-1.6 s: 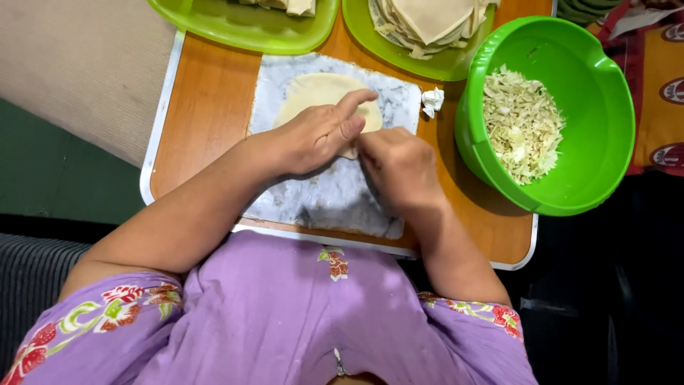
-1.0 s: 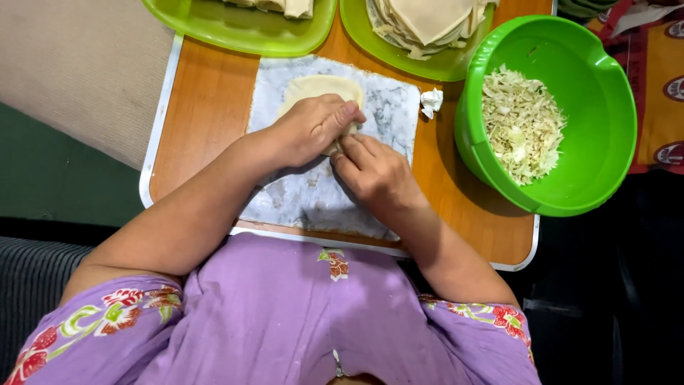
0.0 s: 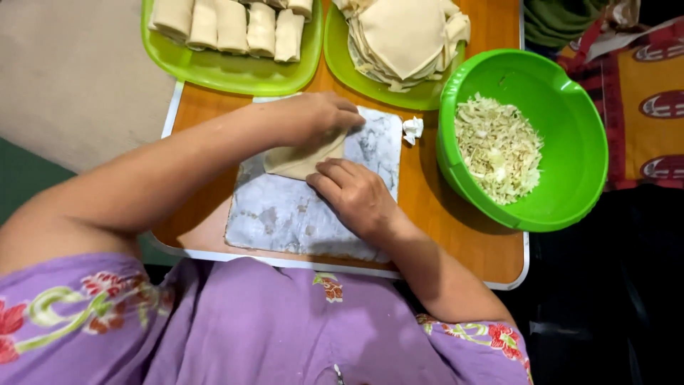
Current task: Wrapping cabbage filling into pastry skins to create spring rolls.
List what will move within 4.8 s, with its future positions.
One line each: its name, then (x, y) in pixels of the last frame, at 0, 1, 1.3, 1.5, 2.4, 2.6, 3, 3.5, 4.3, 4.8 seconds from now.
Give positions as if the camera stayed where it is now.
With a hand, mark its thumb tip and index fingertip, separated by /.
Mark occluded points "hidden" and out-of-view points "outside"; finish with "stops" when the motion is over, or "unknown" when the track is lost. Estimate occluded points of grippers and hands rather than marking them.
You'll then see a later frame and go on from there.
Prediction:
pale spring roll wrapper: (306, 156) (305, 146) (305, 146) (305, 145) (309, 152) (310, 154) (304, 143) (294, 144) stops
left hand: (332, 132)/(364, 116) (332, 122)/(344, 122) (328, 119)/(340, 119) (339, 99)/(347, 104) (324, 161)/(338, 140) (324, 158)/(340, 135) (301, 191)/(311, 163) (288, 188)/(294, 162) (266, 169)/(261, 167) (275, 177)/(282, 165)
right hand: (324, 193)/(313, 179) (322, 194)/(312, 178) (320, 195)/(312, 180) (322, 194)/(312, 178) (320, 188)/(311, 175) (318, 182)/(320, 173) (311, 186)/(312, 180) (308, 178)/(305, 167) (286, 181)/(277, 171) (292, 179)/(289, 163)

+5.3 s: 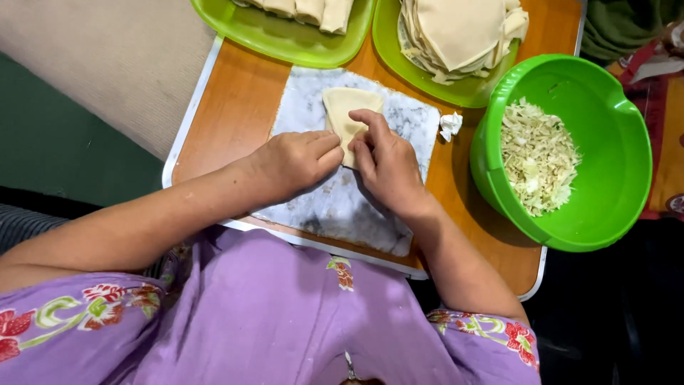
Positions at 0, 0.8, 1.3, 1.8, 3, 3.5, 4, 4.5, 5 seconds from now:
left hand: (327, 164)/(323, 159) (333, 174)/(340, 162) (333, 172)/(346, 162) (322, 102)/(328, 77) (336, 94)/(347, 81) (344, 82)/(345, 79) (351, 86)/(349, 68) (330, 106)/(330, 100) (332, 146)/(333, 139)
right hand: (358, 142)/(356, 114) (355, 142)/(356, 118) (340, 134)/(352, 113) (347, 128)/(353, 111) (348, 130)/(352, 114) (347, 131)/(352, 116) (346, 135)/(349, 123) (354, 140)/(344, 135) (358, 128)/(358, 120)

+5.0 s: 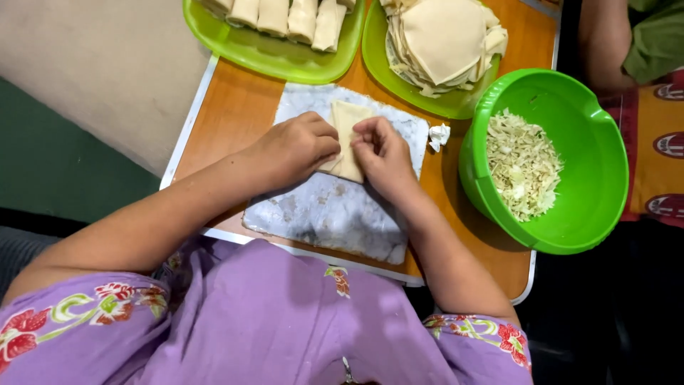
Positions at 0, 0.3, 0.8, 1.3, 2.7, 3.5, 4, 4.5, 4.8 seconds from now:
left hand: (333, 158)/(334, 151) (333, 156)/(332, 149) (337, 187)/(333, 171) (343, 190)/(332, 173) (342, 196)/(331, 176) (342, 188)/(344, 154) (344, 190)/(333, 167) stops
right hand: (356, 141)/(356, 133) (351, 156)/(354, 133) (362, 139)/(361, 126) (323, 117)/(346, 94) (340, 115)/(346, 105) (350, 113)/(348, 112) (340, 113)/(339, 107) (345, 112)/(345, 106) (344, 119)/(345, 107)

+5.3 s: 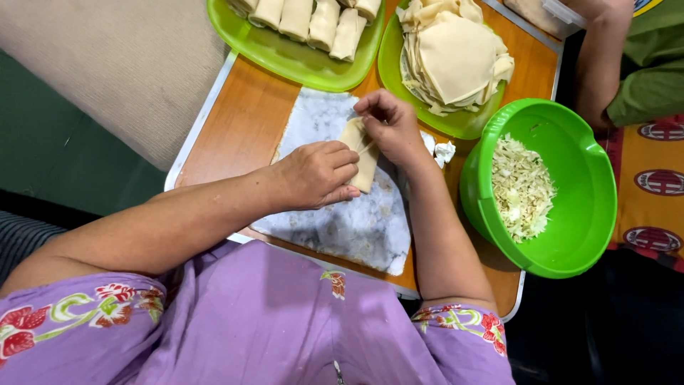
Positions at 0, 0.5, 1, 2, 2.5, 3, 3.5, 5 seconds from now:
left hand: (357, 198)/(349, 175) (358, 197)/(348, 176) (357, 198)/(350, 174) (356, 198)/(345, 176) (355, 199)/(345, 177) (356, 199)/(350, 175) (354, 183)/(365, 160) (357, 159)/(361, 145)
right hand: (363, 120)/(359, 110) (388, 105)/(379, 95) (349, 116)/(357, 105) (348, 116)/(357, 102) (357, 106)/(360, 99) (365, 100)/(367, 97) (375, 161)/(370, 133) (378, 162)/(393, 147)

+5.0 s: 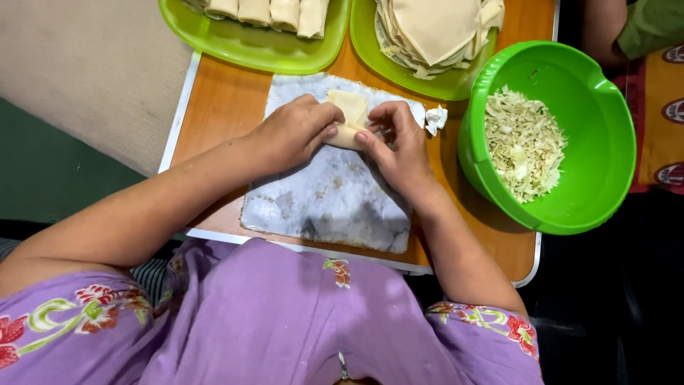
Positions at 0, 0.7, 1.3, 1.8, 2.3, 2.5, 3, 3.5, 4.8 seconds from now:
pale spring roll wrapper: (346, 123) (346, 119) (346, 117) (345, 113) (327, 144) (325, 151) (321, 154) (320, 157) (323, 159)
left hand: (336, 133)/(339, 118) (335, 119)/(338, 115) (330, 127)/(327, 120) (331, 146)/(340, 113) (308, 163)/(315, 150) (307, 189)/(312, 159) (310, 139)/(309, 129) (314, 138)/(313, 128) (318, 133)/(315, 116)
right hand: (361, 133)/(374, 115) (365, 124)/(367, 117) (346, 151)/(349, 134) (351, 137)/(351, 122) (337, 168)/(336, 152) (331, 185)/(329, 166) (329, 182)/(324, 168) (333, 173)/(334, 165) (343, 143)/(342, 119)

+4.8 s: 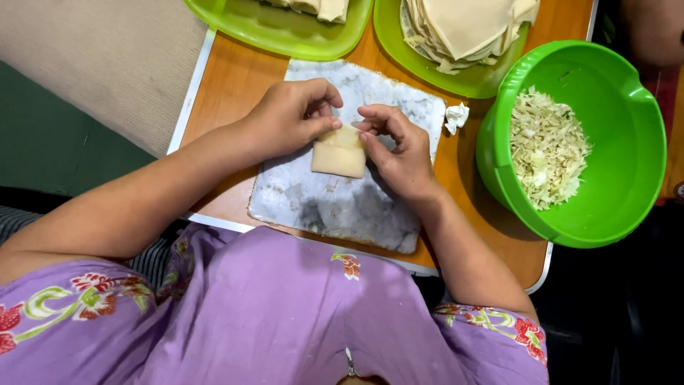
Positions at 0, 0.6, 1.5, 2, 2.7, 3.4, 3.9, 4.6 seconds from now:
pale spring roll wrapper: (340, 152) (340, 154) (341, 162) (344, 156) (347, 152) (347, 152) (345, 135) (316, 96)
left hand: (336, 125)/(334, 107) (329, 134)/(329, 123) (329, 162)/(336, 152) (321, 164)/(330, 158) (320, 167)/(333, 158) (318, 165)/(329, 158) (337, 136)/(342, 104) (305, 85)/(310, 91)
right hand: (362, 137)/(363, 112) (364, 142)/(365, 120) (363, 166)/(361, 154) (366, 171)/(358, 166) (360, 179)/(354, 168) (372, 173)/(366, 160) (355, 138)/(360, 114) (394, 85)/(396, 73)

